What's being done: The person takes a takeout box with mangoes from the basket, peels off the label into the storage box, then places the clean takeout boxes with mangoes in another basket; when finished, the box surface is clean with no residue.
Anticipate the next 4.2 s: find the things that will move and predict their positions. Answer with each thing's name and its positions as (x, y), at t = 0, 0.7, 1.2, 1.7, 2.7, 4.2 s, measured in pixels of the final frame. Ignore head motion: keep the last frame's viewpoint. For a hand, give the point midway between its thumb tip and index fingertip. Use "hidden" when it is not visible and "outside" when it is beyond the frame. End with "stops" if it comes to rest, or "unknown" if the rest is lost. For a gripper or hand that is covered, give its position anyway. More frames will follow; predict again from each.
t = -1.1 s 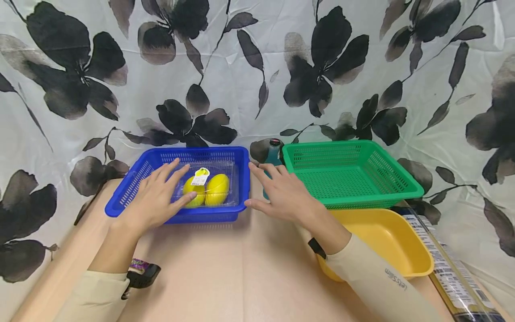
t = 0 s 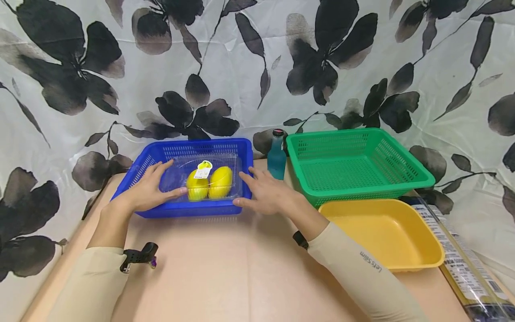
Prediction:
clear plastic takeout box with two mangoes: (204, 177) (203, 177) (203, 178) (196, 173) (195, 164) (257, 213)
small white and yellow label: (203, 170) (203, 170) (205, 171) (198, 167) (200, 155) (260, 195)
right hand: (234, 186) (231, 188) (233, 191) (239, 187) (243, 174) (313, 209)

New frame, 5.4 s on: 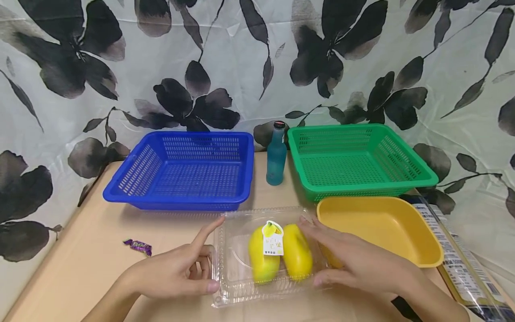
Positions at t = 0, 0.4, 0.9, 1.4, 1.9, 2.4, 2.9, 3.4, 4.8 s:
small white and yellow label: (273, 239) (267, 239) (266, 239) (266, 239) (266, 239) (263, 242) (261, 242) hidden hidden
left hand: (218, 251) (217, 245) (231, 257) (228, 250) (224, 247) stops
right hand: (303, 252) (304, 254) (292, 244) (267, 243) (263, 247) (268, 253) (267, 251) (266, 250) (281, 216)

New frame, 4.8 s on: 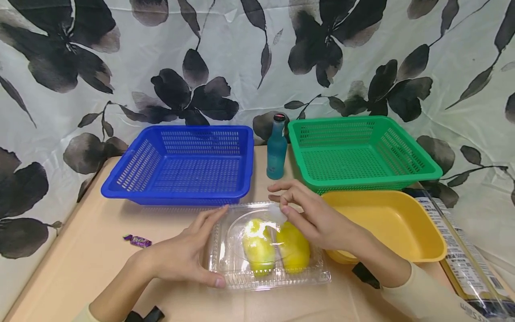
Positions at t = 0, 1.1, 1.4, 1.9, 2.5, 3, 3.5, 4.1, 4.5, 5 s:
small white and yellow label: hidden (346, 198) (355, 197) (372, 205) (368, 225) stops
right hand: (282, 212) (349, 192) (359, 193) (372, 205) (374, 219) (369, 229) (366, 219) (344, 216) (326, 219) (306, 234)

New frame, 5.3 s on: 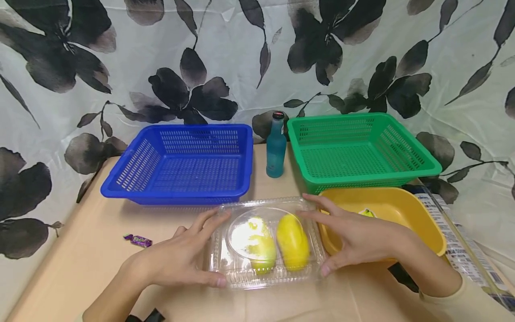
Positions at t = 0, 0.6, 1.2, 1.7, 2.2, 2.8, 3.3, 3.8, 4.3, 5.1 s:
clear plastic takeout box with two mangoes: (267, 242) (265, 244) (267, 240) (278, 210) (295, 182) (327, 157) (346, 143) (359, 135) (358, 145) (349, 152)
left hand: (225, 244) (226, 248) (219, 250) (225, 222) (249, 196) (285, 169) (308, 154) (324, 143) (328, 145) (327, 157)
right hand: (305, 241) (302, 247) (311, 234) (327, 209) (349, 181) (379, 157) (395, 140) (405, 131) (394, 136) (377, 147)

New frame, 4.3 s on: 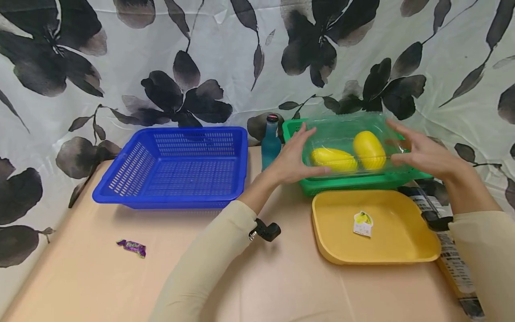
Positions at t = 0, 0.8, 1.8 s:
clear plastic takeout box with two mangoes: (352, 147) (344, 154) (340, 158)
left hand: (323, 147) (322, 159) (319, 160)
right hand: (389, 138) (372, 148) (365, 152)

